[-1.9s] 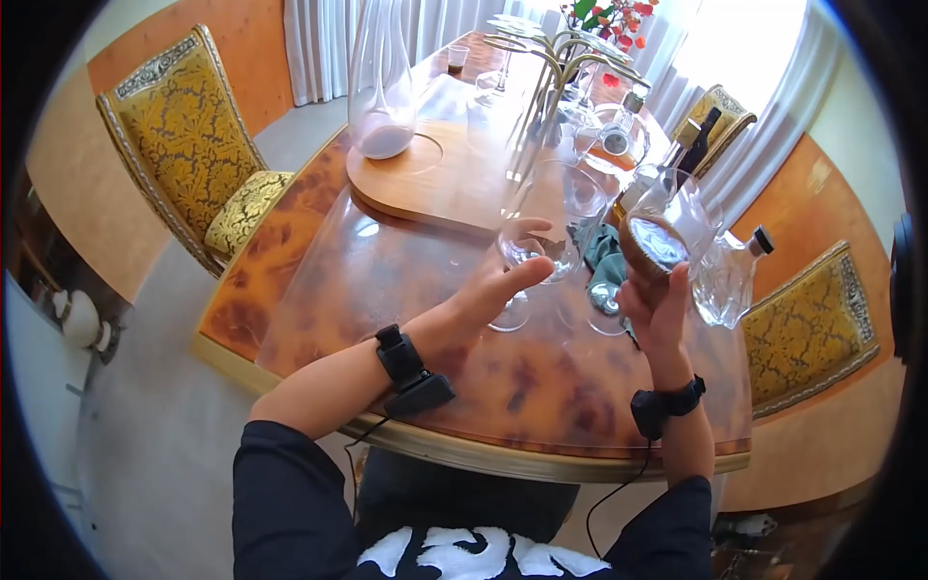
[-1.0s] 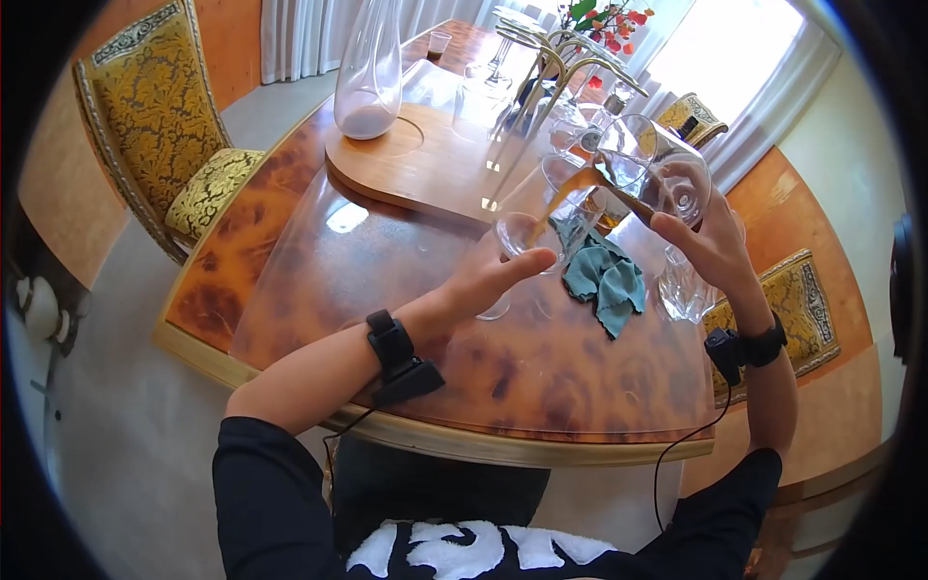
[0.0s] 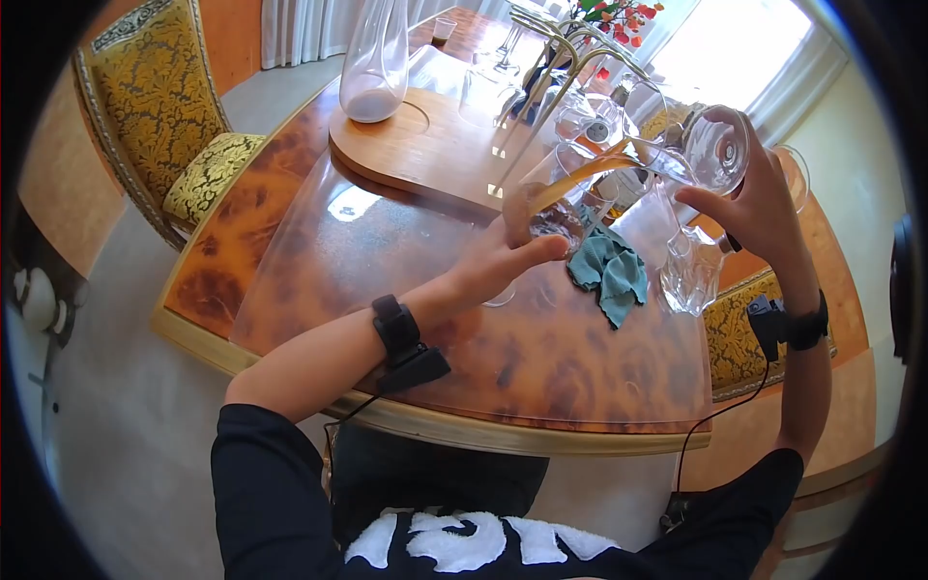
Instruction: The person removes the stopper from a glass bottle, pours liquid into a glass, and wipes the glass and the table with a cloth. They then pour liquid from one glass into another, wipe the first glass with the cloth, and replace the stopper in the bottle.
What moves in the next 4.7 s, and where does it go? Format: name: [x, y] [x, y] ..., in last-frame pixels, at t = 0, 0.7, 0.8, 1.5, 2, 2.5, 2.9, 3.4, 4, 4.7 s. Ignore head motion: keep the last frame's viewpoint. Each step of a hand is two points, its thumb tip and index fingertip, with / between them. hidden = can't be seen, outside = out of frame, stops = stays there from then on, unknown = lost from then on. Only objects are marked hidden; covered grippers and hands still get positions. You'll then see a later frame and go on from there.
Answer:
large clear stemmed wine glass: [544, 219] [542, 212] [542, 212] [548, 210] [550, 211] [549, 213] [551, 211] [545, 213] [495, 161] [544, 118]
large clear stemmed wine glass: [696, 149] [686, 126] [688, 119] [686, 113] [690, 110] [683, 124] [668, 123] [634, 233] [591, 244] [562, 246]
left hand: [565, 243]/[553, 194] [565, 239]/[566, 210] [564, 238]/[565, 210] [566, 240]/[569, 215] [565, 243]/[564, 214] [563, 242]/[555, 206] [564, 242]/[561, 215] [552, 237]/[552, 218] [484, 168]/[492, 166] [566, 167]/[539, 103]
right hand: [679, 194]/[708, 116] [666, 171]/[699, 73] [667, 165]/[700, 65] [661, 165]/[698, 62] [662, 149]/[698, 61] [676, 159]/[702, 69] [661, 166]/[691, 78] [659, 233]/[614, 214] [560, 294]/[558, 281] [553, 310]/[551, 297]

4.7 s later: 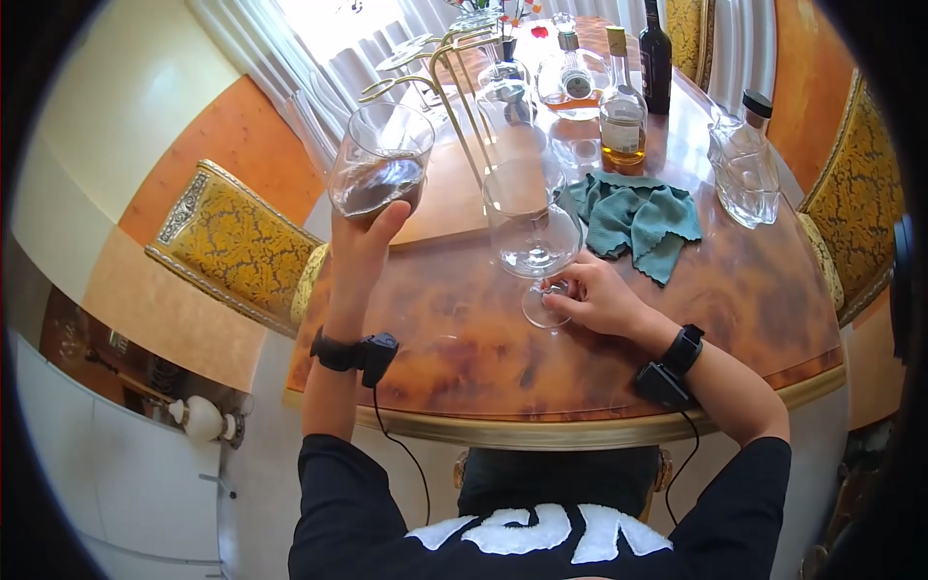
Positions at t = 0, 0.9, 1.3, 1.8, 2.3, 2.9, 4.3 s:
large clear stemmed wine glass: [377, 180] [394, 154] [396, 149] [402, 141] [392, 129] [436, 104] [377, 140]
left hand: [406, 203]/[382, 164] [438, 199]/[390, 128] [435, 194]/[386, 121] [441, 189]/[390, 109] [426, 180]/[374, 93] [450, 167]/[440, 35] [417, 186]/[385, 123]

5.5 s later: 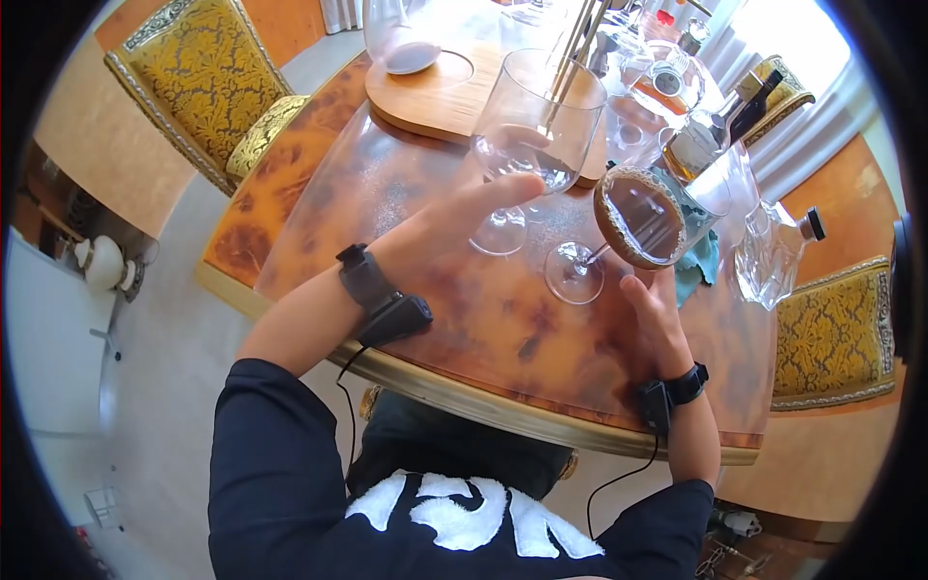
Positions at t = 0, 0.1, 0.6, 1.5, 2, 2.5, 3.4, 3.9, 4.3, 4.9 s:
large clear stemmed wine glass: [642, 217] [642, 217] [643, 217] [642, 216] [642, 215] [702, 166] [699, 71] [698, 53] [706, 41] [684, 25]
left hand: [535, 178]/[542, 148] [540, 189]/[542, 144] [544, 205]/[550, 145] [546, 200]/[550, 149] [543, 183]/[548, 143] [551, 193]/[550, 149] [550, 186]/[544, 148] [555, 188]/[550, 130] stops
right hand: [620, 280]/[625, 223] [619, 281]/[622, 226] [615, 280]/[621, 225] [609, 281]/[609, 230] [642, 277]/[642, 181] [669, 212]/[722, 124] [676, 133]/[713, 10] [680, 124]/outside [701, 106]/outside [680, 89]/outside

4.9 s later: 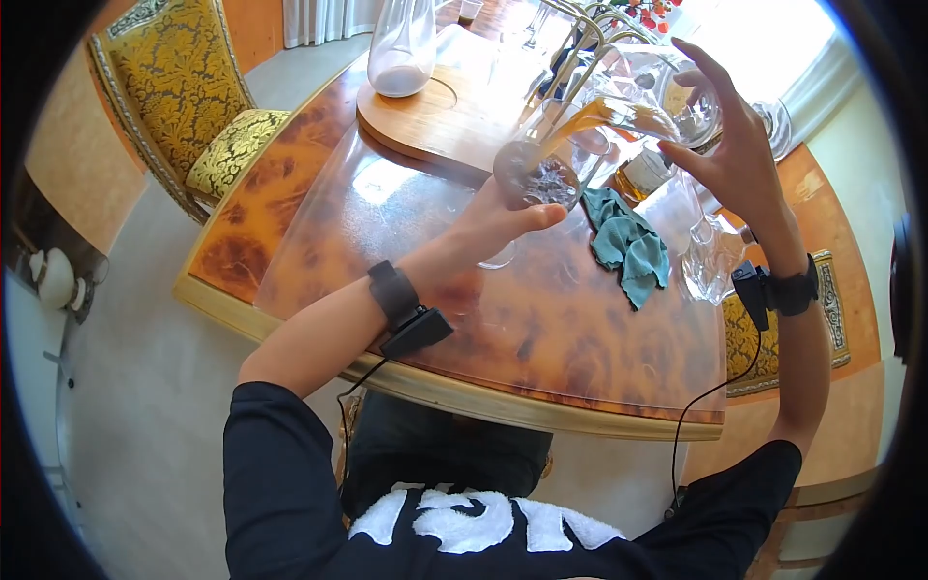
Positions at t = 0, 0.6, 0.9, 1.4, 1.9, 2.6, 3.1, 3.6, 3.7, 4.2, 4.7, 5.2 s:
large clear stemmed wine glass: [539, 171] [538, 170] [539, 170] [539, 170] [541, 171] [508, 135] [574, 100] [611, 105] [614, 105] [633, 107] [634, 99] [640, 91]
large clear stemmed wine glass: [676, 99] [683, 49] [664, 63] [706, 111] [627, 220] [593, 220] [588, 218] stops
left hand: [563, 211]/[558, 169] [560, 213]/[559, 172] [561, 212]/[560, 174] [562, 211]/[558, 174] [558, 211]/[551, 171] [513, 173]/[505, 134] [570, 155]/[578, 91] [597, 160]/[617, 86] [597, 160]/[621, 87] [616, 156]/[643, 87] [617, 154]/[641, 78] [621, 144]/[647, 68]
right hand: [662, 142]/[677, 46] [707, 74]/[682, 12] [684, 88]/[653, 25] [677, 139]/[717, 85] [624, 256]/[640, 193] [577, 270]/[563, 257] [580, 272]/[566, 260] stops

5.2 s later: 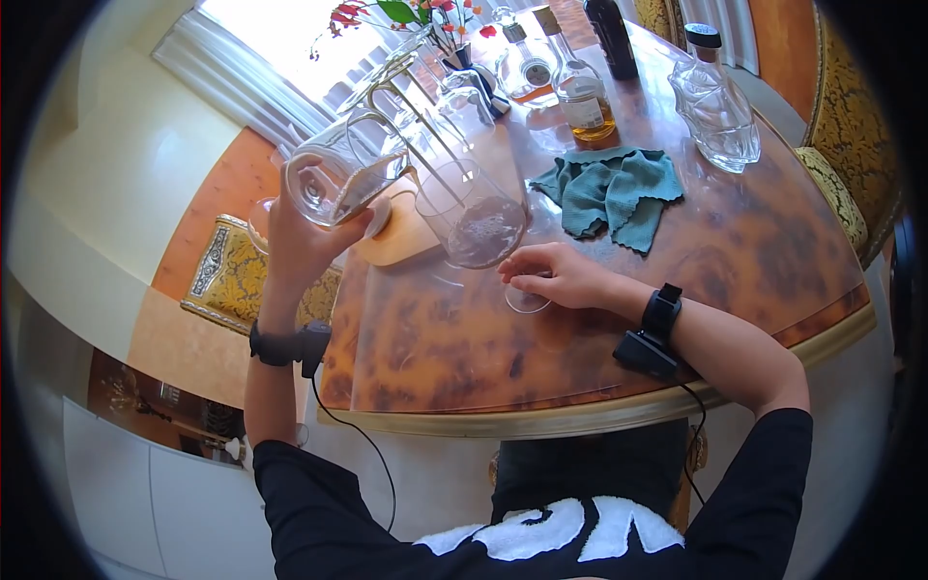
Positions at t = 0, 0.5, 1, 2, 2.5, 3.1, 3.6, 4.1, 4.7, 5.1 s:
large clear stemmed wine glass: [334, 181] [340, 183] [329, 165] [333, 168] [322, 149] [335, 151] [325, 146] [328, 155] [293, 170] [375, 228]
left hand: [368, 212]/[323, 164] [374, 213]/[328, 162] [368, 197]/[320, 141] [363, 200]/[315, 144] [350, 183]/[300, 121] [351, 185]/[310, 111] [351, 185]/[314, 105] [353, 185]/[308, 117] [346, 196]/[291, 151] [369, 240]/[389, 216]

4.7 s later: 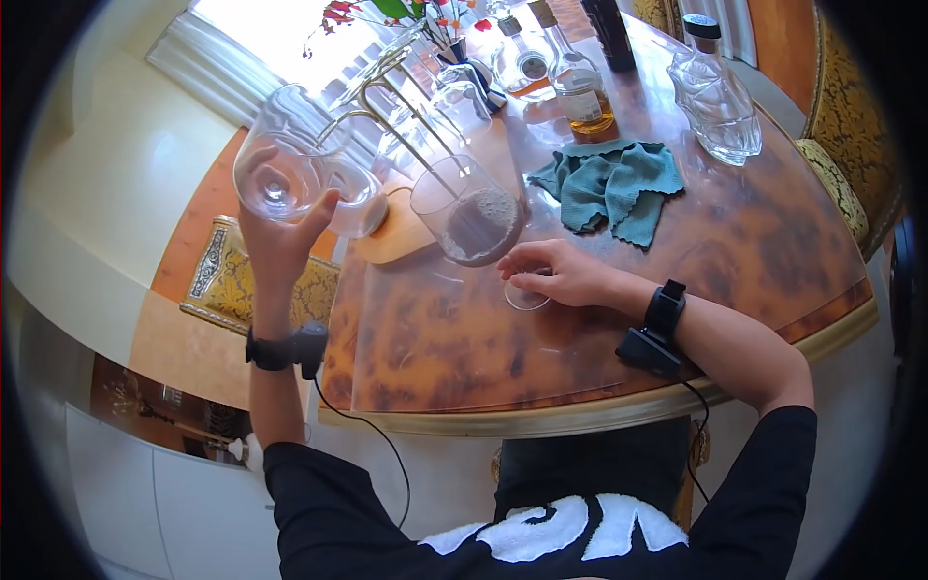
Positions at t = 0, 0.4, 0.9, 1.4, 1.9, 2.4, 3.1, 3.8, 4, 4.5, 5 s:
large clear stemmed wine glass: [284, 171] [370, 227] [398, 255] [403, 255] [421, 258] [412, 257] [395, 265] [398, 264] [399, 264] [400, 260] [402, 257]
large clear stemmed wine glass: [477, 225] [487, 223] [512, 224] [543, 165] [501, 123] [461, 130] [440, 128] [418, 118] [414, 122] [414, 130] [378, 154]
left hand: [338, 195]/[282, 151] [364, 239]/[384, 214] [399, 268]/[413, 233] [412, 275]/[416, 240] [434, 288]/[431, 243] [428, 285]/[420, 243] [407, 290]/[405, 235] [409, 288]/[409, 234] [409, 286]/[411, 237] [414, 287]/[420, 243] [419, 283]/[421, 241]
right hand: [515, 282]/[503, 270] [515, 272]/[507, 267] [523, 272]/[514, 261] [534, 236]/[534, 222] [535, 172]/[544, 162] [507, 149]/[509, 134] [478, 109]/[469, 98] [434, 70]/[433, 61] [429, 71]/[425, 63] [423, 69]/[418, 64] [348, 71]/[353, 70]

